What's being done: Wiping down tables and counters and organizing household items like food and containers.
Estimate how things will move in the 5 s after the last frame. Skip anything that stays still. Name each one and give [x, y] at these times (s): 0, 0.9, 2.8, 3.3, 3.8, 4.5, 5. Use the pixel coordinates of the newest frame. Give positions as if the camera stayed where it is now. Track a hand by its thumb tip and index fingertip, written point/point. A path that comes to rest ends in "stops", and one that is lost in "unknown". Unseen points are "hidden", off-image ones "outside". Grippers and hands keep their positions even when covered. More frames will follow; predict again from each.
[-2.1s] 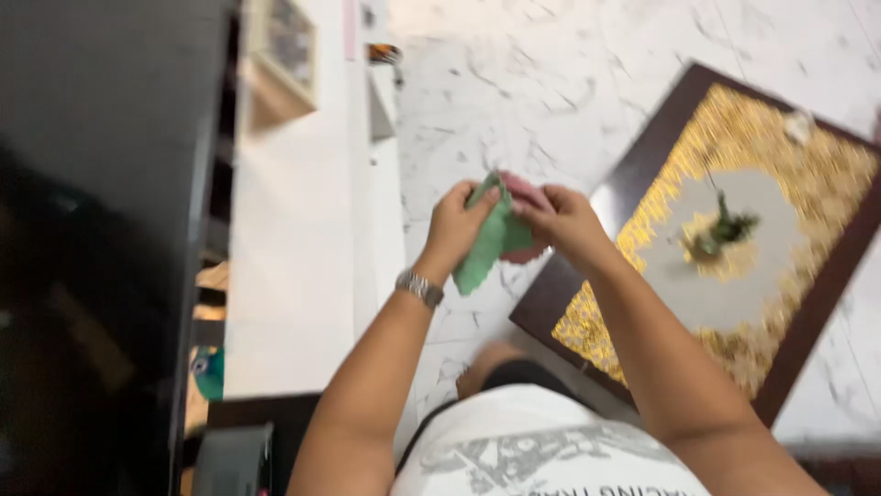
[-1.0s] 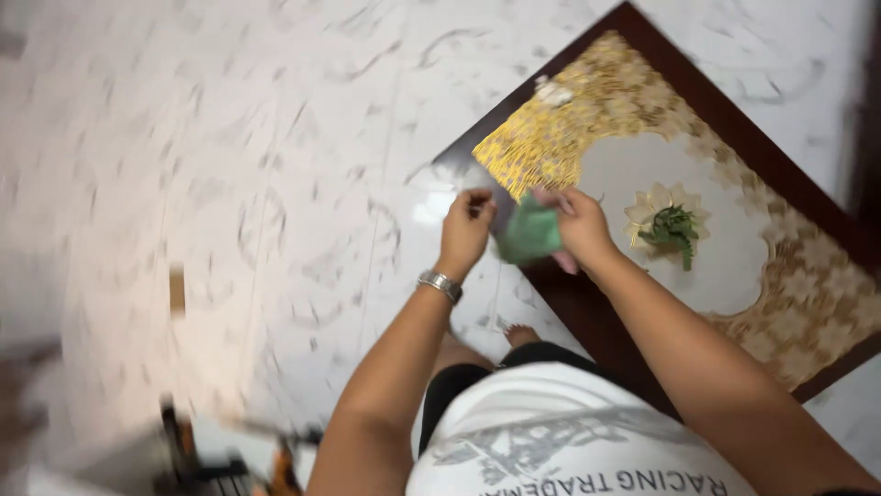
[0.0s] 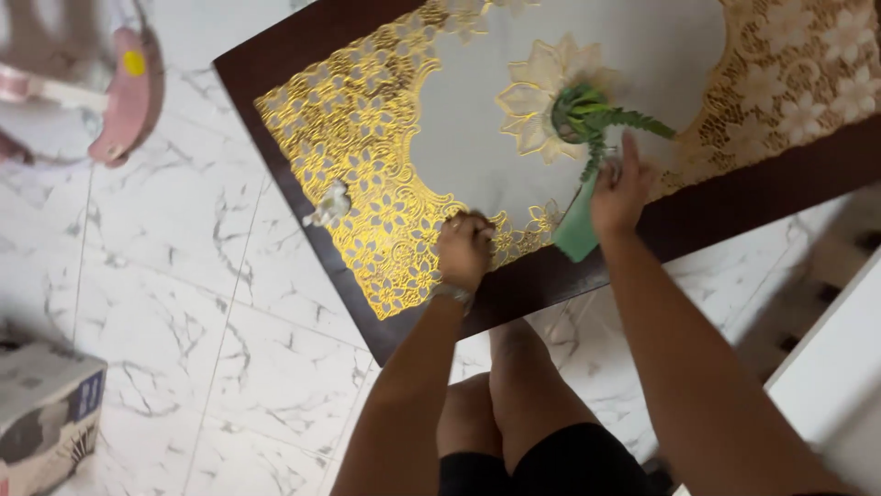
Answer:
green and pink cleaning cloth: [581, 225] [338, 279] outside outside outside outside outside
crumpled white tissue: [330, 205] [333, 213] hidden outside outside [672, 494] [664, 442]
thin black wire tie: hidden [358, 241] hidden hidden [607, 479] [736, 486] [720, 429]
dark wooden coffee table with gold lace runner: [564, 110] [564, 110] [657, 357] [677, 395] [739, 475] stops
left hand: [493, 227]/[484, 229] [340, 214]/[336, 209] [494, 484]/[493, 491] outside outside outside [714, 459]/[739, 450]
right hand: [615, 162]/[628, 142] [349, 231]/[351, 233] outside outside outside outside outside

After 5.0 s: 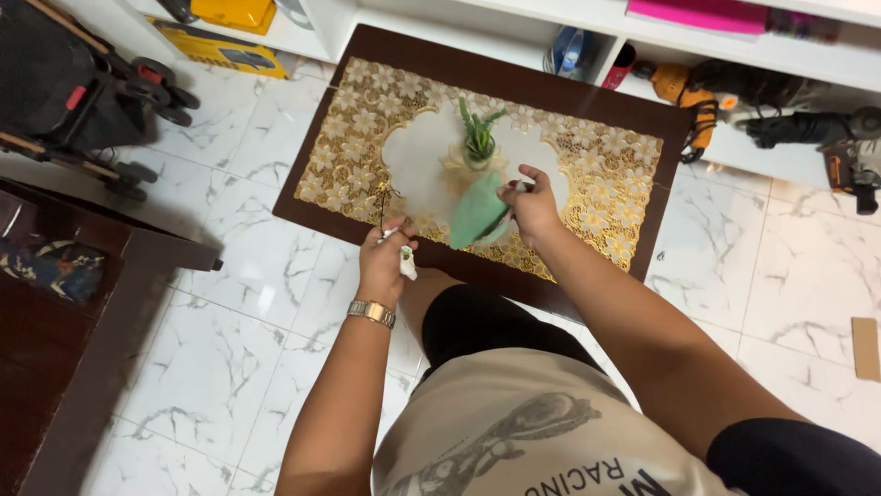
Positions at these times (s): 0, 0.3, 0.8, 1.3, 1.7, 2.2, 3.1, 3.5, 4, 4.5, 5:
green and pink cleaning cloth: [480, 211] [493, 233] [629, 258] [639, 268] [630, 235] [612, 307] [391, 232] [531, 285] [372, 199] [557, 321] [635, 348]
crumpled white tissue: [407, 262] [407, 302] [521, 284] hidden hidden hidden hidden hidden hidden hidden [526, 279]
thin black wire tie: [387, 236] [387, 267] hidden hidden hidden hidden hidden hidden hidden hidden [546, 225]
left hand: [406, 235]/[400, 221] [408, 275]/[402, 259] [540, 280]/[535, 274] [579, 254]/[584, 227] [571, 261]/[579, 234] [572, 262]/[578, 235] [338, 221]/[337, 190] [327, 215]/[325, 188] [308, 215]/[309, 191] [307, 222]/[305, 200] [565, 258]/[560, 261]
right hand: [497, 192]/[522, 170] [508, 226]/[532, 209] [652, 257]/[656, 257] [661, 249]/[677, 244] [625, 241]/[640, 222] [608, 316]/[617, 291] [390, 247]/[391, 237] [526, 286]/[533, 281] [373, 197]/[378, 191] [556, 318]/[563, 331] [638, 353]/[639, 344]

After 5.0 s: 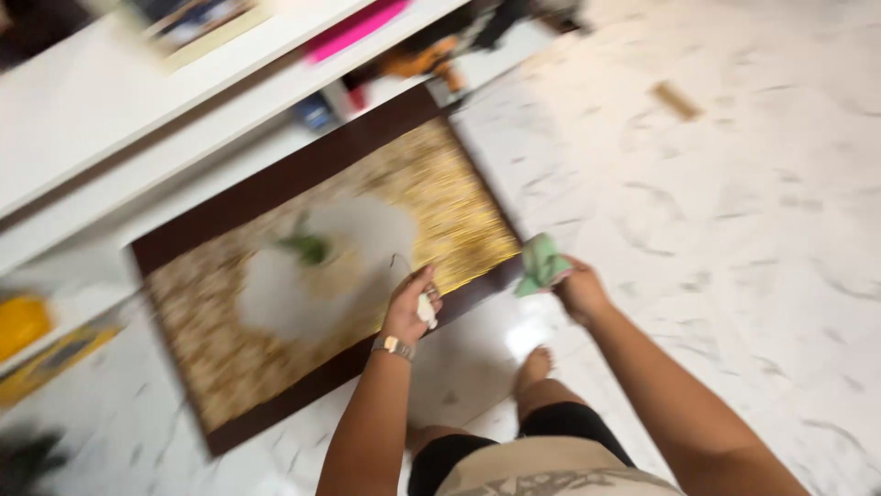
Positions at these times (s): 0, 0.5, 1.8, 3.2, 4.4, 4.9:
green and pink cleaning cloth: [541, 265] [764, 140] outside outside outside outside
crumpled white tissue: [427, 309] [710, 151] outside outside hidden hidden
thin black wire tie: [399, 262] [725, 98] outside hidden hidden hidden
left hand: [434, 269]/[434, 273] [751, 113]/[737, 115] outside outside outside outside
right hand: [545, 267]/[541, 259] [773, 138]/[757, 130] outside outside outside outside

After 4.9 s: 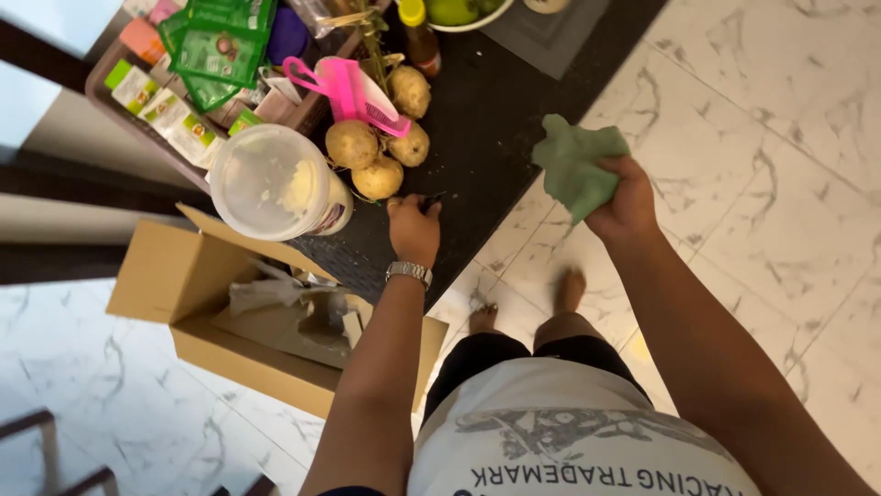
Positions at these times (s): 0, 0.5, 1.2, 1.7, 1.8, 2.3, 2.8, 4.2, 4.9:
green and pink cleaning cloth: [578, 165] [538, 71] [449, 188] [336, 302] [385, 237] [457, 180] [389, 255] [312, 214] [370, 244]
small dark sachet: [427, 205] [453, 170] [396, 287] [329, 358] [334, 350] [282, 282] [201, 350] [164, 374] [189, 280]
clear plastic tub with lid: [278, 185] [278, 185] [278, 185] [278, 185] [278, 185] [293, 203] [222, 267] [194, 309] [240, 219]
left hand: [436, 202]/[420, 197] [451, 173]/[446, 177] [400, 289]/[398, 288] [335, 350]/[341, 352] [343, 335]/[350, 347] [287, 247]/[292, 252] [222, 315]/[215, 320] [196, 341]/[189, 348] [229, 253]/[212, 260]
right hand: [599, 160]/[591, 142] [519, 123]/[508, 91] [423, 237]/[411, 214] [359, 260]/[356, 273] [412, 198]/[404, 200] [447, 215]/[445, 177] [411, 272]/[387, 259] [317, 210]/[297, 196] [385, 231]/[368, 220]

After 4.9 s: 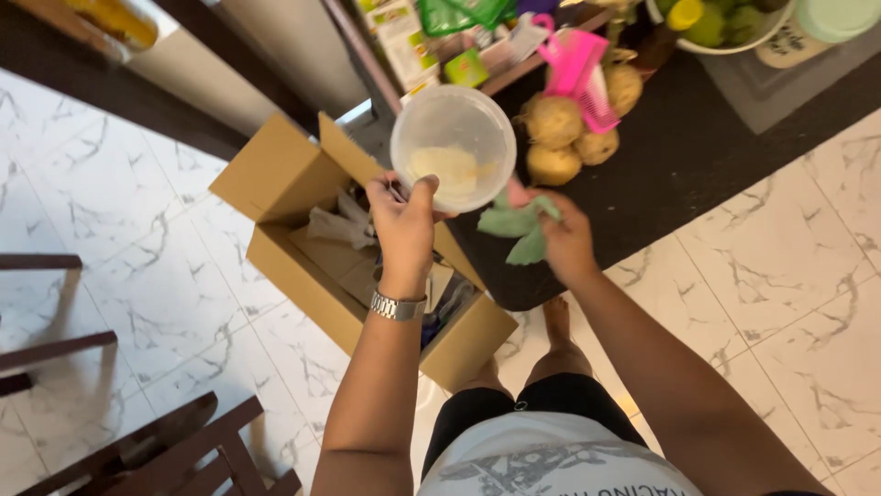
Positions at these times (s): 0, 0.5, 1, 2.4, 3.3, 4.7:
green and pink cleaning cloth: [520, 220] [626, 165] [621, 116] [642, 49] [700, 48] [642, 97]
small dark sachet: [396, 189] [428, 186] [597, 140] hidden hidden hidden
clear plastic tub with lid: [453, 149] [493, 136] stops
pink plastic comb: [578, 72] [578, 72] [596, 37] outside [553, 31] [553, 31]
small white brush: [597, 94] [597, 94] [584, 62] hidden outside outside
bunch of jicama with stalks: [575, 127] [575, 127] [575, 127] [575, 127] [581, 121] [634, 153]
left hand: [431, 178]/[401, 177] [466, 157]/[418, 172] [604, 140]/[594, 113] outside [598, 94]/[589, 85] [689, 171]/[660, 159]
right hand: [540, 214]/[531, 197] [624, 103]/[627, 126] [609, 73]/[609, 66] [617, 1]/outside outside [648, 101]/[663, 88]

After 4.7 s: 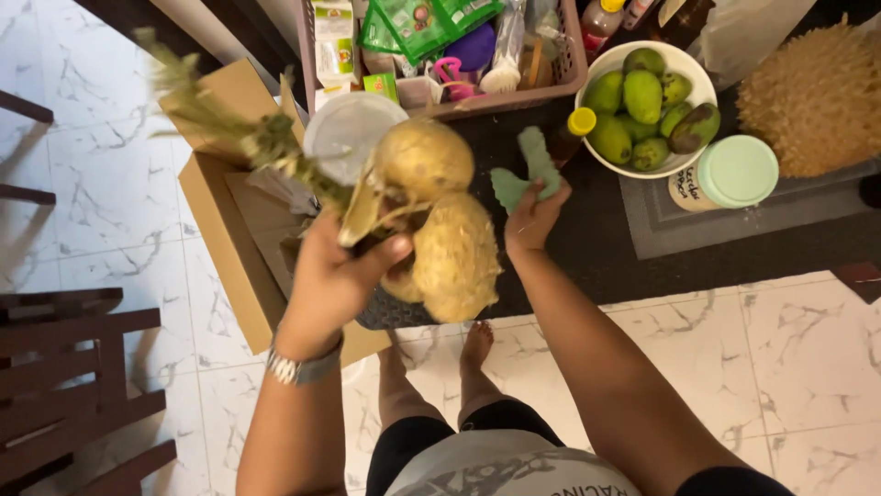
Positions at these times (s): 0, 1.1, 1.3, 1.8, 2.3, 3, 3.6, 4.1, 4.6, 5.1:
green and pink cleaning cloth: [527, 174] [459, 153] [459, 165] [463, 267] [626, 243] [395, 263] [351, 265] [343, 263] [330, 272] [475, 280]
bunch of jicama with stalks: [420, 214] [399, 233] [410, 245] [512, 180] [474, 172] [464, 197] stops
open cardboard box: [262, 227] [262, 227] [262, 227] [262, 227] [262, 227] [262, 227] [262, 227] [271, 227] [286, 226] [276, 233]
left hand: [414, 245]/[399, 224] [384, 257]/[372, 253] [397, 263]/[384, 257] [514, 176]/[510, 148] [490, 178]/[481, 139] [266, 298]/[275, 286] [322, 248]/[321, 247] [354, 236]/[349, 221] [353, 235]/[362, 230] [318, 268]/[332, 262]
right hand: [529, 179]/[550, 173] [443, 177]/[449, 139] [437, 192]/[437, 176] [469, 251]/[471, 232] [648, 255]/[651, 247] [360, 282]/[371, 268] [375, 250]/[384, 250] [355, 260]/[361, 256] [338, 261]/[347, 258] [481, 270]/[472, 263]

